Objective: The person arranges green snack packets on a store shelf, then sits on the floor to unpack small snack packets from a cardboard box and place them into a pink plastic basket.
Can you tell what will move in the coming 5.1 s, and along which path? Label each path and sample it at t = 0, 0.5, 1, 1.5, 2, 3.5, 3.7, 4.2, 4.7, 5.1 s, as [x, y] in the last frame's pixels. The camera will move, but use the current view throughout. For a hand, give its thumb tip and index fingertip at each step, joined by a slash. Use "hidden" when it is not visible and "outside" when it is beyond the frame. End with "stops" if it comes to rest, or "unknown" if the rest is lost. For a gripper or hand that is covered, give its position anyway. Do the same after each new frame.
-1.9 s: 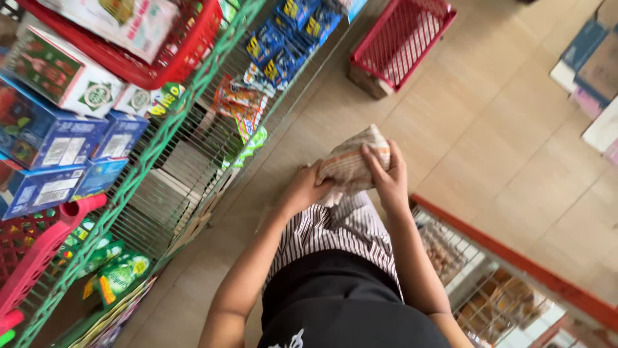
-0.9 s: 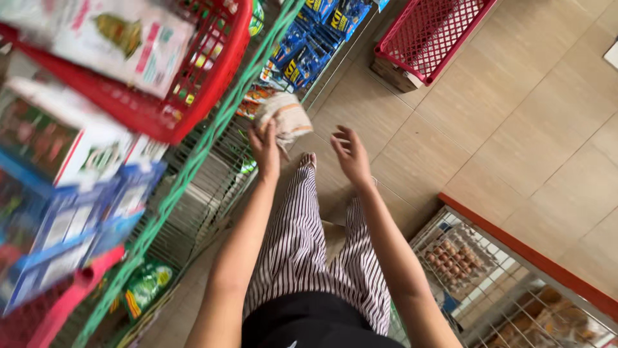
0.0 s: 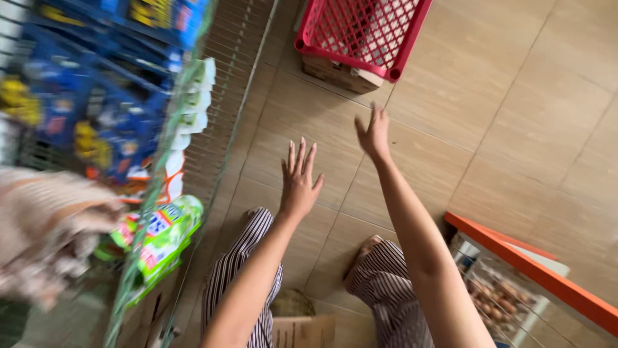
pink plastic basket: [361, 24] [361, 24] [380, 54] [381, 98] [361, 161] [389, 275] [419, 266] [454, 254] [472, 251] [468, 241]
cardboard box of sachets: [346, 66] [347, 63] [343, 76] [337, 116] [353, 174] [350, 269] [350, 269] [353, 192] [343, 172] [341, 163]
left hand: [323, 176]/[312, 145] [326, 159]/[324, 133] [314, 177]/[307, 149] [313, 184]/[305, 158] [306, 188]/[296, 160] [332, 265]/[331, 238] [324, 238]/[333, 220] [301, 216]/[300, 213] [265, 171]/[269, 167] [275, 119]/[261, 111]
right hand: [357, 118]/[374, 100] [376, 83]/[392, 68] [375, 102]/[387, 81] [366, 142]/[379, 127] [365, 211]/[373, 199] [424, 285]/[432, 277] [448, 278]/[448, 275] [458, 259]/[456, 258] [472, 266]/[471, 263] [468, 258]/[466, 256]

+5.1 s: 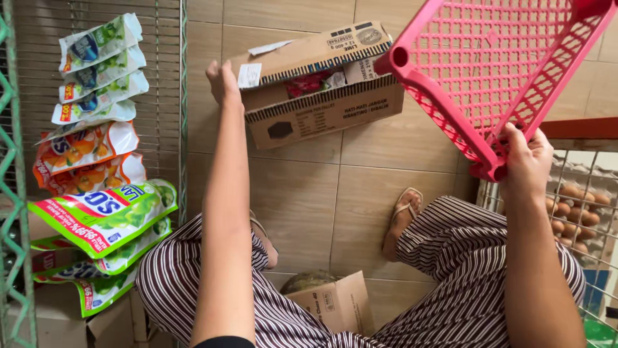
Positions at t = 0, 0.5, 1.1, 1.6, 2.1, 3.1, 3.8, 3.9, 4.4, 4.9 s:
pink plastic basket: [497, 68] [502, 57] [497, 75] [480, 74] [492, 81] [494, 87] [498, 75] [494, 75] [496, 82] [494, 80]
cardboard box of sachets: [317, 85] [320, 90] [318, 106] [316, 101] [324, 143] [331, 163] [330, 142] [328, 139] [326, 143] [331, 143]
left hand: [226, 59]/[211, 59] [345, 99]/[327, 86] [343, 137]/[333, 130] [340, 140]/[337, 127] [322, 181]/[327, 177] [347, 178]/[328, 153] [350, 127]/[338, 80] [347, 130]/[336, 77] [344, 124]/[334, 83] [351, 135]/[347, 105]
right hand: [511, 125]/[507, 124] [520, 111]/[513, 113] [522, 121]/[514, 124] [514, 122]/[507, 122] [526, 133]/[518, 132] [511, 125]/[506, 129] [508, 114]/[504, 113] [506, 114]/[501, 113] [510, 117]/[507, 116] [538, 113]/[536, 111]

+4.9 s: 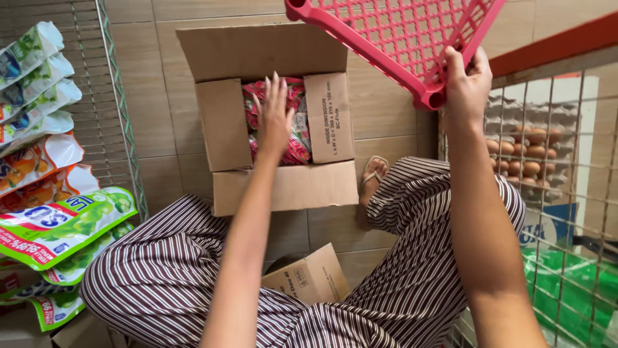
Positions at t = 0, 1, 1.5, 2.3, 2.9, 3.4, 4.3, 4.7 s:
pink plastic basket: [406, 24] [408, 28] [387, 28] [345, 21] [353, 46] [335, 101] [320, 114] [323, 107]
cardboard box of sachets: [276, 120] [286, 121] [293, 122] [281, 121] stops
left hand: [295, 110]/[282, 78] [361, 142]/[362, 122] [297, 134]/[281, 115] [211, 148]/[192, 131] [211, 151]/[193, 136] [213, 158]/[200, 134] [279, 157]/[260, 134] [284, 155]/[267, 131]
right hand: [452, 49]/[450, 47] [457, 60]/[456, 56] [433, 54]/[430, 55] [388, 63]/[386, 67] [401, 66]/[399, 68] [390, 144]/[390, 139] [374, 156]/[386, 127] [375, 150]/[387, 120]

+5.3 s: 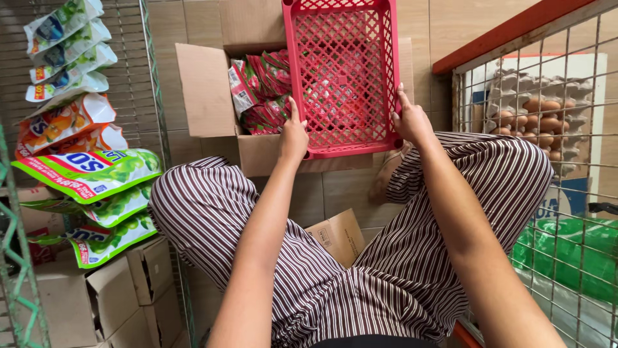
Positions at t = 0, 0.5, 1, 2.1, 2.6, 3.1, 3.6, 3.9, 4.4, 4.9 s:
left hand: [301, 126]/[287, 96] [304, 122]/[288, 95] [305, 113]/[280, 87] [188, 0]/outside [161, 31]/[170, 24] [149, 61]/[155, 53] [216, 12]/[220, 2] [197, 16]/[203, 10] [153, 51]/[162, 44] [141, 53]/[147, 44]
right hand: [394, 115]/[402, 83] [392, 110]/[405, 80] [389, 110]/[410, 74] [267, 91]/[253, 69] [269, 89]/[252, 72] [273, 93]/[255, 75] [253, 90]/[245, 70] [268, 94]/[253, 76] [268, 90]/[257, 77] [267, 94]/[262, 88]

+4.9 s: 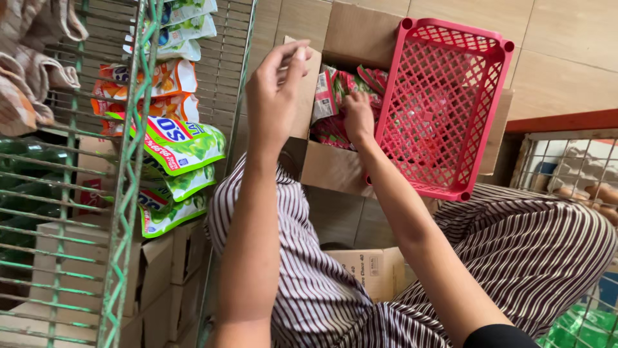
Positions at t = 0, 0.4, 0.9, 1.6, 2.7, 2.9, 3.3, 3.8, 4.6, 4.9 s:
bunch of green-pink Rinso sachets: hidden hidden [348, 116] [349, 101] [404, 99] [426, 95] [482, 74] [463, 80] [464, 94] [470, 90]
left hand: [300, 53]/[303, 44] [345, 35]/[351, 25] [358, 36]/[362, 26] [358, 45]/[361, 36] [383, 83]/[369, 69] [397, 89]/[390, 79] [483, 109]/[466, 65] [456, 88]/[450, 78] [459, 90]/[459, 75] [464, 92]/[449, 71]
right hand: [347, 108]/[344, 101] [346, 105]/[344, 99] [346, 124]/[345, 117] [341, 107]/[347, 94] [417, 104]/[410, 98] [433, 105]/[429, 97] [463, 108]/[488, 77] [428, 141]/[464, 95] [505, 94]/[500, 79] [521, 88]/[513, 81]

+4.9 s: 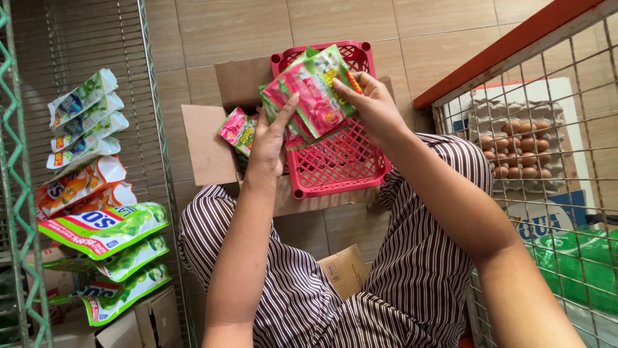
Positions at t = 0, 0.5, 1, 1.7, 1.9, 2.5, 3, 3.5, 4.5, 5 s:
bunch of green-pink Rinso sachets: [305, 97] [300, 102] [269, 97] [220, 80] [221, 71] [216, 72] [225, 73] [283, 93] [237, 87] [228, 80]
green-pink Rinso sachet: [315, 92] [317, 95] [328, 86] [313, 64] [301, 53] [291, 53] [293, 51] stops
green-pink Rinso sachet: hidden hidden [271, 95] [221, 75] [222, 67] [218, 68] [225, 69] [287, 89] [326, 59] [297, 60]
left hand: [294, 102]/[288, 88] [301, 109]/[287, 91] [278, 99]/[257, 84] [219, 78]/[201, 69] [220, 72]/[203, 65] [216, 73]/[201, 66] [225, 73]/[210, 65] [285, 94]/[273, 79] [212, 73]/[220, 69] [202, 69]/[211, 65]
right hand: [339, 82]/[336, 78] [339, 87]/[336, 82] [348, 79]/[348, 72] [327, 60]/[319, 54] [316, 52]/[307, 48] [300, 51]/[295, 37] [309, 39]/[299, 26] [320, 67]/[310, 65] [334, 54]/[328, 46] [307, 58]/[299, 52]

